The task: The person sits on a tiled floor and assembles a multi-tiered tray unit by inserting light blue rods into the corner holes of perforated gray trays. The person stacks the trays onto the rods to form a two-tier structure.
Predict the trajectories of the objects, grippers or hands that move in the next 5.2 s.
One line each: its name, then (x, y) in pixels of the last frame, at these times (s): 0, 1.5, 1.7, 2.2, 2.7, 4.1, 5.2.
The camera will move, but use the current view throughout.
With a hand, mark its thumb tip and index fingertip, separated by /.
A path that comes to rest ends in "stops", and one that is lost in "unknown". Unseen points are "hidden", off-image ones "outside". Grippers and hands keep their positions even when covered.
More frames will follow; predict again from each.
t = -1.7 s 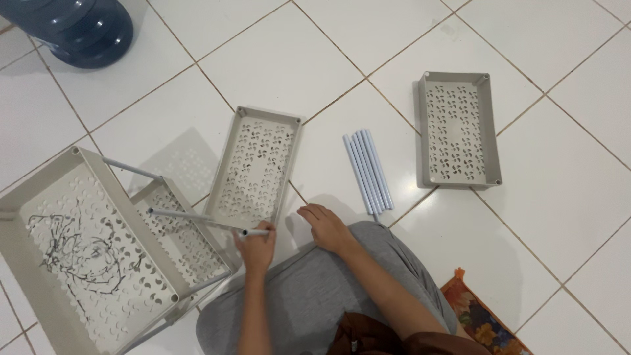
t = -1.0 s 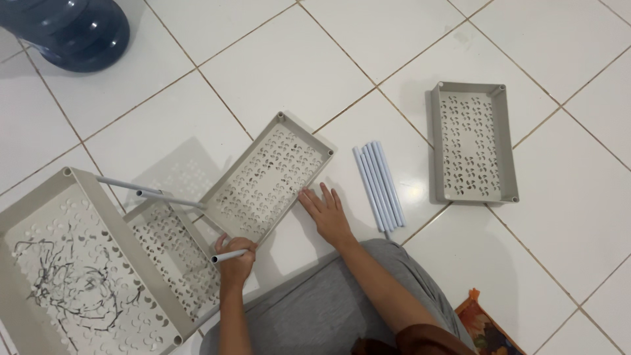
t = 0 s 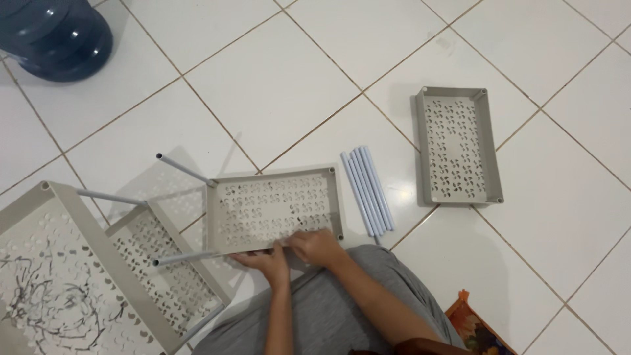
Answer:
light blue rod: (357, 194) (357, 194) (357, 194) (357, 194) (357, 190) (240, 267) (238, 293)
left hand: (275, 240)/(226, 249) (258, 263)/(248, 255) (282, 258)/(267, 245) (377, 234)/(378, 226) (375, 231)/(377, 224) (260, 270)/(256, 257) (265, 265)/(262, 257)
right hand: (296, 241)/(287, 234) (297, 255)/(297, 246) (345, 230)/(342, 224) (384, 229)/(389, 218) (381, 231)/(387, 219) (264, 269)/(258, 263) (237, 294)/(236, 267)

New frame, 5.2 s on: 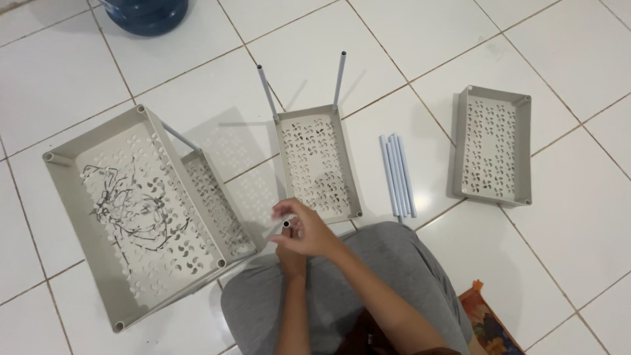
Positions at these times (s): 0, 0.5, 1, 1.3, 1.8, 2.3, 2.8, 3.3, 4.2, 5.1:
gray perforated tray with corner rods: (317, 166) (306, 158) (301, 159) (301, 159) (301, 159) (298, 164) (298, 167) (295, 168) (297, 192) (297, 192)
gray perforated tray: (493, 146) (493, 146) (493, 146) (493, 146) (493, 146) (493, 146) (493, 146) (493, 146) (483, 167) (456, 137)
light blue rod: (290, 226) (285, 242) (275, 227) stops
light blue rod: (407, 176) (407, 176) (407, 176) (407, 176) (405, 174) (369, 175) (350, 195) (356, 193) (373, 207) (373, 207)
left hand: (297, 228)/(295, 221) (284, 230)/(297, 220) (310, 226)/(293, 226) (393, 215)/(391, 210) (365, 197)/(349, 181) (336, 208)/(334, 203) (338, 211)/(337, 203) (355, 183)/(352, 201) (411, 236)/(391, 221) (403, 223)/(418, 216)
right hand: (280, 237)/(282, 213) (269, 235)/(281, 243) (332, 213)/(336, 197) (404, 199)/(405, 195) (397, 207)/(401, 199) (350, 193)/(349, 185) (343, 205)/(346, 197) (338, 214)/(339, 205) (453, 229)/(461, 215) (457, 228)/(460, 223)

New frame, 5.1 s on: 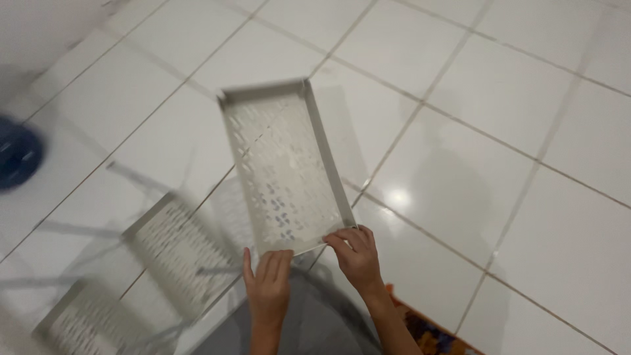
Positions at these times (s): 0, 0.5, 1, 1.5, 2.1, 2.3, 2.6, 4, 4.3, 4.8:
gray perforated tray with corner rods: (183, 256) (183, 256) (183, 256) (183, 256) (183, 256) (183, 256) (183, 256) (183, 256) (187, 266) (194, 285)
gray perforated tray: (286, 168) (46, 271) (49, 282) (88, 263) (77, 272) (72, 273) (80, 263) (105, 262) (113, 259) (135, 268)
left hand: (279, 265)/(287, 252) outside/(91, 354) outside outside/(151, 323) outside/(136, 330) outside/(137, 330) outside/(132, 324) (127, 350)/(131, 331) (138, 346)/(138, 330) (199, 331)/(142, 351)
right hand: (332, 241)/(328, 237) (169, 301)/(173, 289) (167, 299)/(173, 284) (179, 293)/(180, 283) (177, 300)/(181, 290) (178, 304)/(180, 294) (182, 301)/(183, 291) (208, 276)/(213, 260) (219, 273)/(223, 255) (235, 313)/(225, 302)

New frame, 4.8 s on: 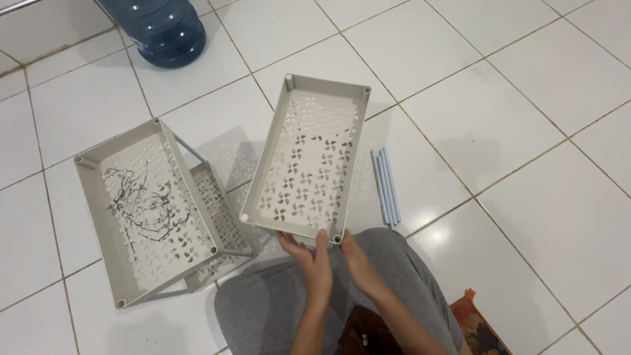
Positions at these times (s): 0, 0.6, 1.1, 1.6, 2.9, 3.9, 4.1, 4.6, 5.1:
gray perforated tray with corner rods: (317, 220) (325, 222) (335, 195) (309, 222) hidden hidden hidden hidden hidden
gray perforated tray: (309, 160) (315, 170) (313, 155) (285, 175) (309, 156) (313, 163) (311, 174) (309, 170) (311, 168)
left hand: (321, 233)/(274, 226) (253, 219)/(238, 205) (307, 217)/(297, 194) (333, 230)/(284, 219) (299, 235)/(293, 220) (300, 243)/(305, 239) (298, 260)/(299, 244) (296, 261)/(299, 239) (302, 252)/(303, 239)
right hand: (347, 236)/(333, 226) (384, 187)/(390, 170) (378, 193)/(377, 174) (359, 238)/(360, 215) (388, 201)/(372, 198) (391, 204)/(375, 191) (389, 212)/(370, 203) (389, 213)/(371, 203) (383, 211)/(372, 204)

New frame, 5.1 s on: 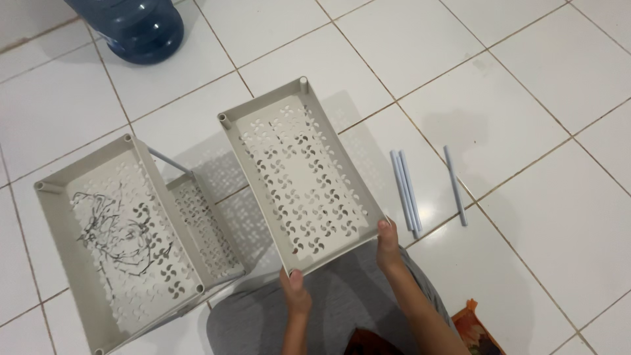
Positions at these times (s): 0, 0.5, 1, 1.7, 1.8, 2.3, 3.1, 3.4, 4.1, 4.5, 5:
gray perforated tray: (303, 177) (310, 181) (306, 158) (322, 168) (319, 164) (308, 164) (292, 167) (294, 168) (286, 181) (288, 164) (286, 166)
left hand: (296, 269)/(297, 253) (298, 275)/(297, 252) (292, 250)/(296, 226) (314, 240)/(314, 220) (312, 240)/(311, 218) (271, 230)/(286, 224) (265, 249)/(236, 232) (290, 266)/(241, 267) (326, 242)/(280, 229) (315, 222)/(276, 212) (328, 237)/(306, 218)
right hand: (383, 222)/(369, 212) (390, 230)/(378, 221) (378, 226)/(389, 216) (336, 248)/(331, 231) (335, 246)/(332, 229) (381, 219)/(385, 198) (355, 216)/(343, 201) (371, 198)/(362, 177) (352, 245)/(349, 227) (337, 268)/(332, 242) (340, 229)/(342, 208)

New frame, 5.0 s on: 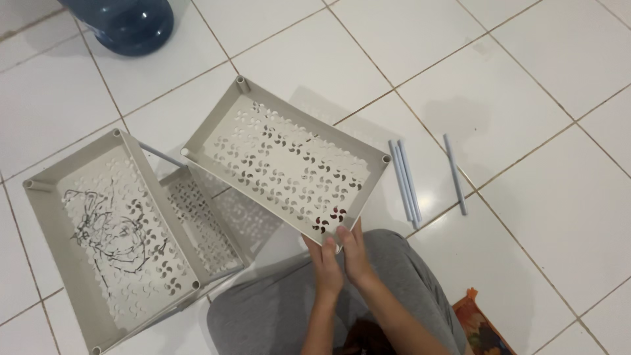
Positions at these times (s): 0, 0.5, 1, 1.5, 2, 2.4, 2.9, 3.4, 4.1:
gray perforated tray: (286, 163) (289, 163) (295, 160) (280, 165) (291, 169) (289, 155) (312, 138) (314, 145) (315, 159)
left hand: (328, 237)/(307, 216) (323, 238)/(304, 215) (239, 238)/(246, 224) (324, 236)/(302, 233) (334, 243)/(306, 233) (304, 242)/(294, 229) (262, 250)/(260, 239) (280, 189)/(276, 190) (277, 194)/(267, 195)
right hand: (341, 228)/(344, 206) (335, 229)/(343, 206) (387, 229)/(377, 222) (333, 226)/(325, 220) (342, 233)/(340, 210) (342, 224)/(334, 216) (389, 208)/(401, 198) (334, 221)/(339, 206) (341, 243)/(331, 230)

